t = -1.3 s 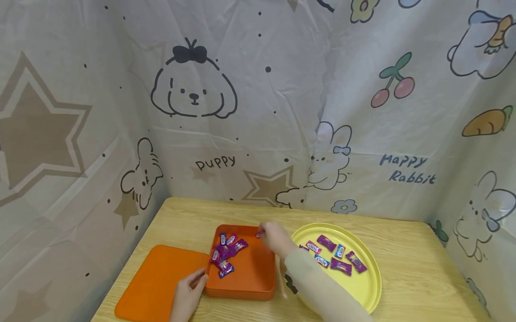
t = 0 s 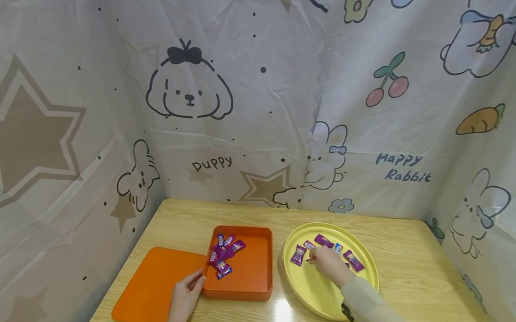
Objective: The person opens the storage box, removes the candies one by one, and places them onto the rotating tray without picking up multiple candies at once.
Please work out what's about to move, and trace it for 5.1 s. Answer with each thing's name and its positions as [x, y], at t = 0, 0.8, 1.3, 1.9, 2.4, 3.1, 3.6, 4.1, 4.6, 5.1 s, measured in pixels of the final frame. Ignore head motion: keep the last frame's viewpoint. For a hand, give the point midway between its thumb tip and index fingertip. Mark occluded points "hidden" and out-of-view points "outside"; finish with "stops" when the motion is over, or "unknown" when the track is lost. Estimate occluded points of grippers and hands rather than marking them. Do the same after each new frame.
small pink wrapped candy: [310, 260] [311, 267] [311, 271] stops
large purple wrapped candy: [235, 247] [235, 247] [235, 247] [235, 247] [235, 247] [229, 253] [230, 256] [236, 260] [236, 257] [249, 244]
right hand: [303, 259] [307, 271] [298, 257] [265, 236] [236, 241] [228, 248] [229, 252] [234, 254] [233, 255] [246, 243]

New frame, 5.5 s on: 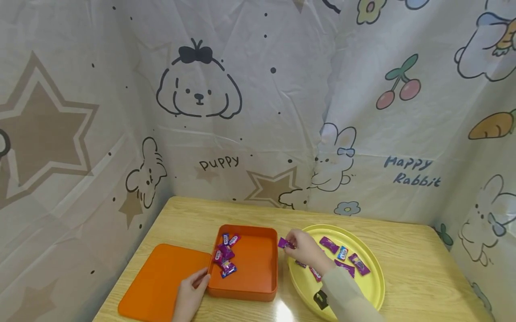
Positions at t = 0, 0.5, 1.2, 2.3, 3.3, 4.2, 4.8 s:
large purple wrapped candy: [285, 244] [303, 264] [302, 277] [306, 280] stops
right hand: [279, 243] [295, 264] [295, 275] [284, 247] [229, 249] [219, 255] [225, 256]

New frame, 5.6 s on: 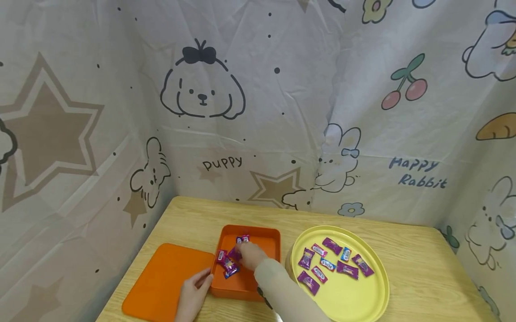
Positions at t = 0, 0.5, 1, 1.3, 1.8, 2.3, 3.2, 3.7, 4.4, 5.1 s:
large purple wrapped candy: [235, 255] [237, 257] [242, 253] [246, 248] [258, 236] [297, 231] [336, 273] [337, 280] stops
right hand: [233, 254] [234, 256] [241, 251] [245, 245] [254, 234] [291, 229] [331, 270] [332, 276] [330, 276] [289, 237]

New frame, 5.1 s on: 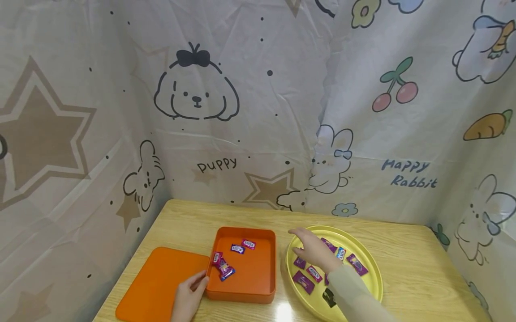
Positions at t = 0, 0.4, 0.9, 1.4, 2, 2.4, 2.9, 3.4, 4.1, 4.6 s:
small pink wrapped candy: [249, 244] [249, 244] [249, 244] [245, 244] [248, 244] [249, 244] [252, 245] [286, 237] [354, 263] [359, 280]
right hand: [284, 238] [256, 234] [244, 242] [240, 244] [244, 250] [247, 253] [246, 245] [276, 235] [341, 259] [348, 276]

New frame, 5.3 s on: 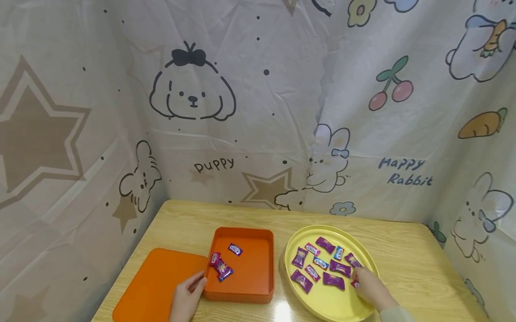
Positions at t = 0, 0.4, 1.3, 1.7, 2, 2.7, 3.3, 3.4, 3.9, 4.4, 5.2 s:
small dark blue wrapped candy: [235, 249] [235, 249] [235, 249] [235, 249] [235, 249] [235, 249] hidden hidden hidden [239, 254] [253, 240]
right hand: [345, 280] [345, 280] [304, 233] [270, 230] [246, 236] [230, 245] [228, 248] [229, 249] [233, 252] [236, 252] [247, 240]

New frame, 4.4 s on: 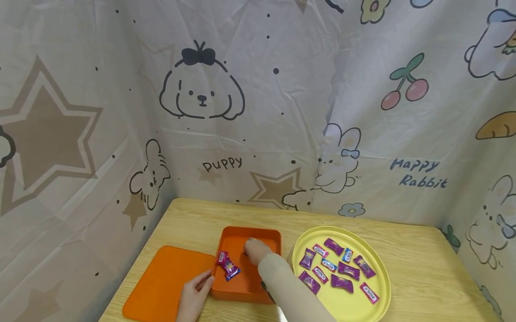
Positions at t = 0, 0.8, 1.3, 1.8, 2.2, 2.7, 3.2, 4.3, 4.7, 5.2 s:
small dark blue wrapped candy: [246, 253] [261, 240] [298, 245] [328, 276] [330, 291] [330, 293] stops
right hand: [244, 252] [255, 240] [290, 244] [317, 273] [320, 288] [321, 288] [321, 288] [291, 245] [259, 237] [234, 246]

